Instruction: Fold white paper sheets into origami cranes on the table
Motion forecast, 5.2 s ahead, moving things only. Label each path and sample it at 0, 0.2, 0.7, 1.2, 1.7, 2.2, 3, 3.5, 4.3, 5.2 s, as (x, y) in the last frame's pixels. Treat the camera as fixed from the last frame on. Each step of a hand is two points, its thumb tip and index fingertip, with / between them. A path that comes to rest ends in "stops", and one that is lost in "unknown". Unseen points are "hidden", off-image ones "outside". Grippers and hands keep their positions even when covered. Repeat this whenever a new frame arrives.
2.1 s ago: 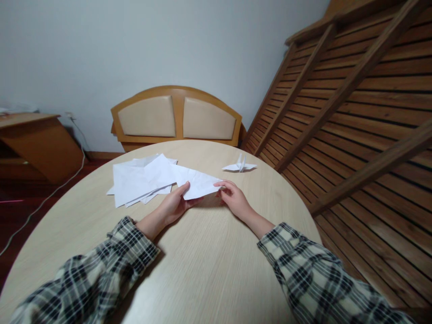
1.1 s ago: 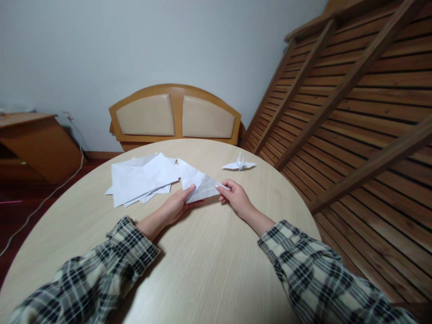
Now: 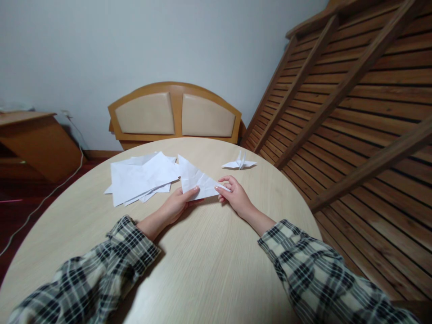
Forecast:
folded white paper sheet: (198, 182) (197, 182) (198, 182) (198, 181) (200, 176) (201, 178) (209, 191) (210, 193) (214, 200) (212, 195)
left hand: (202, 188)/(206, 186) (201, 188)/(205, 185) (200, 187)/(205, 187) (201, 188)/(205, 188) (199, 185)/(199, 185) (193, 181)/(192, 182) (199, 188)/(200, 188) (199, 187)/(200, 186) (205, 194)/(205, 190) (207, 191)/(203, 177)
right hand: (215, 187)/(220, 183) (214, 188)/(217, 185) (212, 190)/(213, 192) (213, 188)/(215, 196) (217, 184)/(217, 192) (217, 186)/(214, 196) (218, 183)/(212, 191) (214, 189)/(211, 191) (211, 201)/(208, 197) (206, 194)/(205, 189)

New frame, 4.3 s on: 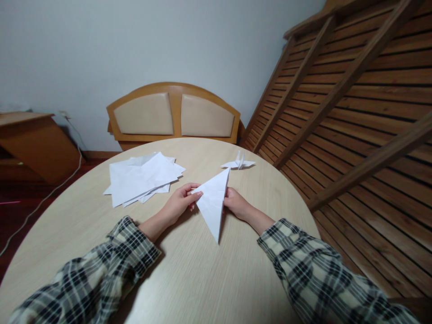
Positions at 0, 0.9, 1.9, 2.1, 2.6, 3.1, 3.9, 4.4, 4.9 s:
folded white paper sheet: (213, 200) (211, 194) (199, 205) (199, 208) (200, 212) (200, 208) (200, 203) (208, 192) (199, 187)
left hand: (204, 194)/(204, 189) (207, 191)/(202, 177) unknown
right hand: (211, 201)/(208, 197) (205, 194)/(204, 189) (209, 199)/(200, 186) (210, 200)/(200, 189) (213, 198)/(200, 195) (218, 197)/(203, 194) (219, 195)/(208, 190) (222, 188)/(215, 184) (217, 187)/(210, 185)

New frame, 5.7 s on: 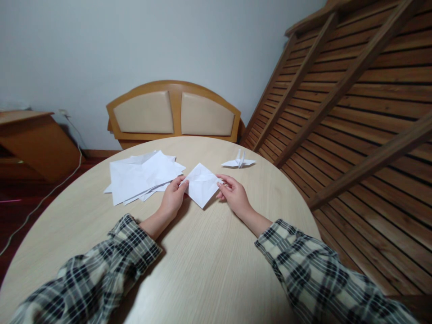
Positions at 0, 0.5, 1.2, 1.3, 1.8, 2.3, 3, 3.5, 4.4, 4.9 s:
left hand: (191, 180)/(192, 180) (192, 181)/(192, 181) (203, 188)/(197, 182) (203, 189)/(198, 183) (199, 185)/(196, 179) (196, 184)/(192, 179) (196, 185)/(195, 180) (197, 183)/(196, 182) (201, 185)/(200, 182) (202, 188)/(202, 183)
right hand: (216, 183)/(215, 177) (214, 185)/(218, 184) (215, 182)/(218, 185) (215, 181)/(218, 185) (212, 184)/(214, 189) (213, 185)/(212, 190) (211, 194)/(208, 186) (212, 192)/(208, 190) (213, 185)/(212, 188) (214, 186)/(217, 181)

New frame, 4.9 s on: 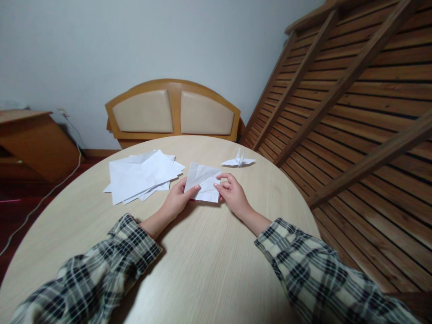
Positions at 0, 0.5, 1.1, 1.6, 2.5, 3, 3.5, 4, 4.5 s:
folded white paper sheet: (203, 182) (205, 184) (203, 185) (205, 184) (206, 182) (206, 185) (206, 186) (206, 182) (213, 181)
left hand: (202, 187)/(201, 182) (204, 191)/(202, 190) (206, 194)/(205, 193) (208, 196)/(207, 198) (209, 200)/(206, 203) (207, 197)/(202, 204) (207, 198)/(202, 205) (207, 195)/(204, 202) (192, 178)/(199, 182)
right hand: (214, 185)/(217, 180) (216, 182)/(225, 182) (216, 181)/(217, 183) (209, 190)/(206, 191) (210, 188)/(209, 191) (209, 190)/(211, 190) (215, 183)/(216, 191) (212, 183)/(210, 186) (215, 180)/(212, 180)

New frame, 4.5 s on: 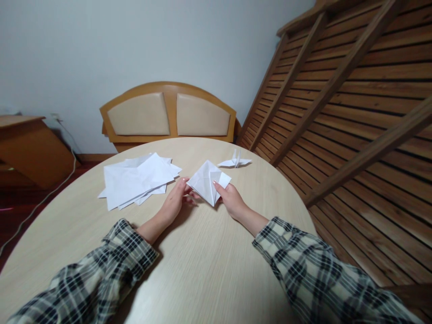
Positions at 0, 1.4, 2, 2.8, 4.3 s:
folded white paper sheet: (209, 182) (208, 187) (205, 192) (201, 190) (204, 188)
left hand: (188, 180)/(196, 183) (193, 195)/(200, 189) (198, 193)/(194, 193) (197, 185)/(187, 172) (192, 180)/(191, 190)
right hand: (212, 181)/(209, 181) (205, 194)/(205, 183) (204, 199)/(201, 188) (200, 195)/(196, 194) (199, 196)/(197, 183)

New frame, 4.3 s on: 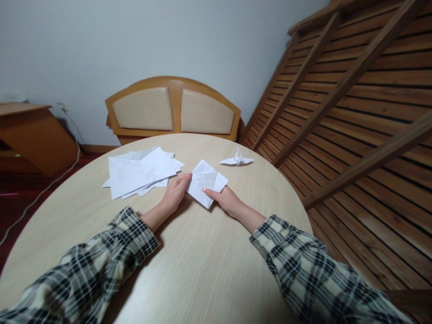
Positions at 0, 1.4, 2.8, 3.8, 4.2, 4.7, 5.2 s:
folded white paper sheet: (206, 184) (206, 182) (201, 174) (204, 177) stops
left hand: (195, 174)/(193, 185) (191, 173)/(190, 183) (206, 189)/(203, 194) (203, 186)/(200, 189) (195, 177)/(193, 180) (202, 185)/(198, 171) (195, 178)/(192, 184)
right hand: (201, 191)/(199, 179) (202, 191)/(200, 180) (204, 188)/(205, 187) (213, 182)/(215, 175) (211, 189)/(210, 187) (216, 187)/(214, 187) (218, 187)/(215, 187)

